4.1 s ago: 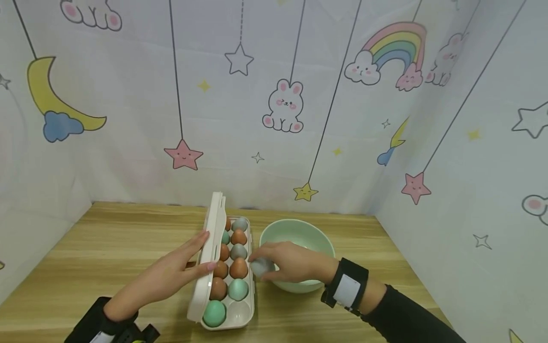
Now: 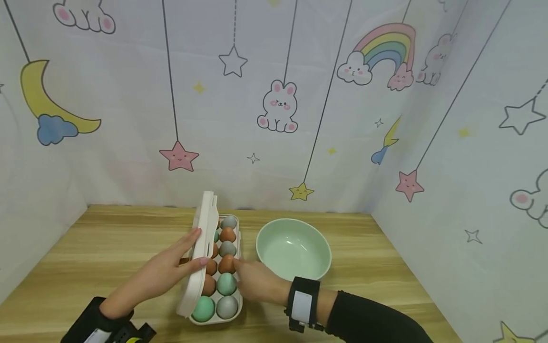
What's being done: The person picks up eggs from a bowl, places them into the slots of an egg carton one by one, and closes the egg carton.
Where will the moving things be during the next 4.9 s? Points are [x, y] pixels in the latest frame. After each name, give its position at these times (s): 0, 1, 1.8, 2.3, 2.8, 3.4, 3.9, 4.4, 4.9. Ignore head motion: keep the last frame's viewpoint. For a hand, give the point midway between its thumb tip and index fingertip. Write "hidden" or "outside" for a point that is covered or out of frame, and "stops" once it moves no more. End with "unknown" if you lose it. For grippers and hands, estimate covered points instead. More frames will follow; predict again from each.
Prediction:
left hand: [201, 241] [203, 243] [212, 256] [214, 269] [216, 276] [213, 256] [215, 236] stops
right hand: [231, 270] [225, 227] [210, 228] [218, 236] [218, 241] [219, 247] [219, 242] stops

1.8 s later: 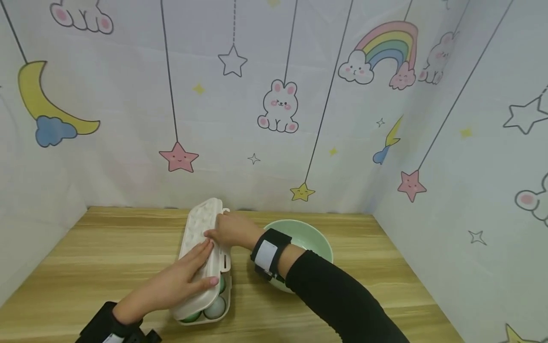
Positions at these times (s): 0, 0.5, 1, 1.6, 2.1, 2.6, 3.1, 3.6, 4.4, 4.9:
left hand: [212, 258] [215, 271] [217, 278] [214, 258] [215, 238] stops
right hand: [210, 229] [218, 238] [219, 242] [220, 248] [219, 244] [216, 244] stops

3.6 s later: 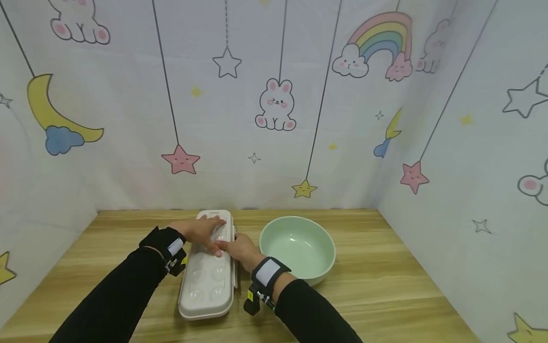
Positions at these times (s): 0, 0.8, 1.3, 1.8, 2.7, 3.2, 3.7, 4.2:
left hand: [222, 235] [223, 236] [222, 236] [222, 236] [214, 255] [210, 278] unknown
right hand: [217, 240] [219, 237] [218, 239] [217, 240] [219, 265] [218, 277] stops

